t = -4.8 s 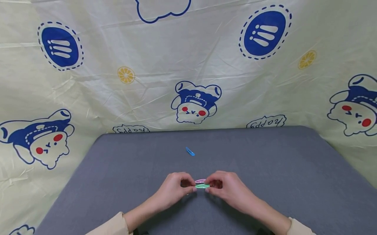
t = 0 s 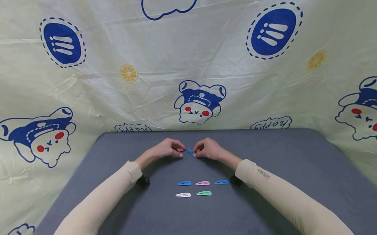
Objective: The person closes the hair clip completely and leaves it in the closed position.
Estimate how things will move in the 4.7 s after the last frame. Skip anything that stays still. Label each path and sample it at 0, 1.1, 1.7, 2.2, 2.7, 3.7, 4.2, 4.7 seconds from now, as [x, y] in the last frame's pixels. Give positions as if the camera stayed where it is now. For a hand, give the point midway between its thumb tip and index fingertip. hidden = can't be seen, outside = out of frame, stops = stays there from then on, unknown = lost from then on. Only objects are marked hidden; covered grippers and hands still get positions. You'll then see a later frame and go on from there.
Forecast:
blue snap hair clip: [191, 152] [196, 155] [197, 152] [198, 149] [202, 152] [207, 166] [207, 171] [205, 175]
left hand: [191, 151] [191, 151] [193, 150] [194, 149] [195, 153] [200, 165] [203, 170] [209, 176]
right hand: [200, 154] [205, 152] [207, 149] [208, 148] [212, 151] [218, 166] [218, 170] [216, 174]

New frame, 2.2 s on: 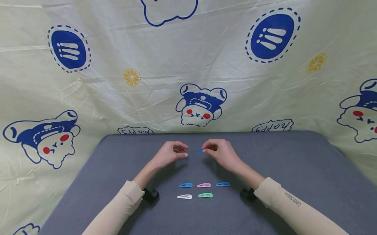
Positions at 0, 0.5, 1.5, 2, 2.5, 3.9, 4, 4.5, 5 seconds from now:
blue snap hair clip: [199, 151] [203, 154] [208, 168] [208, 172] [205, 176] [205, 181] [205, 182] [207, 177] [207, 175]
left hand: [195, 151] [196, 155] [201, 167] [203, 172] [209, 177] [207, 181] [207, 181] [210, 179] [209, 177]
right hand: [209, 150] [212, 153] [218, 167] [219, 171] [216, 175] [216, 180] [216, 181] [218, 174] [218, 174]

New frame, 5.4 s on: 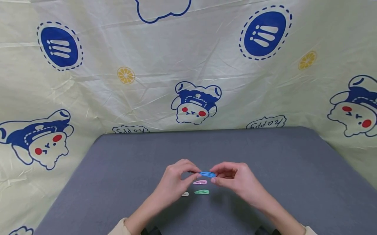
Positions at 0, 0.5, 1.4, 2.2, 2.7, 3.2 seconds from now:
blue snap hair clip: [208, 174] [215, 177] [221, 186] [221, 186] [221, 188] [221, 189]
left hand: [209, 175] [215, 178] [221, 187] stops
right hand: [217, 175] [224, 176] [230, 185] stops

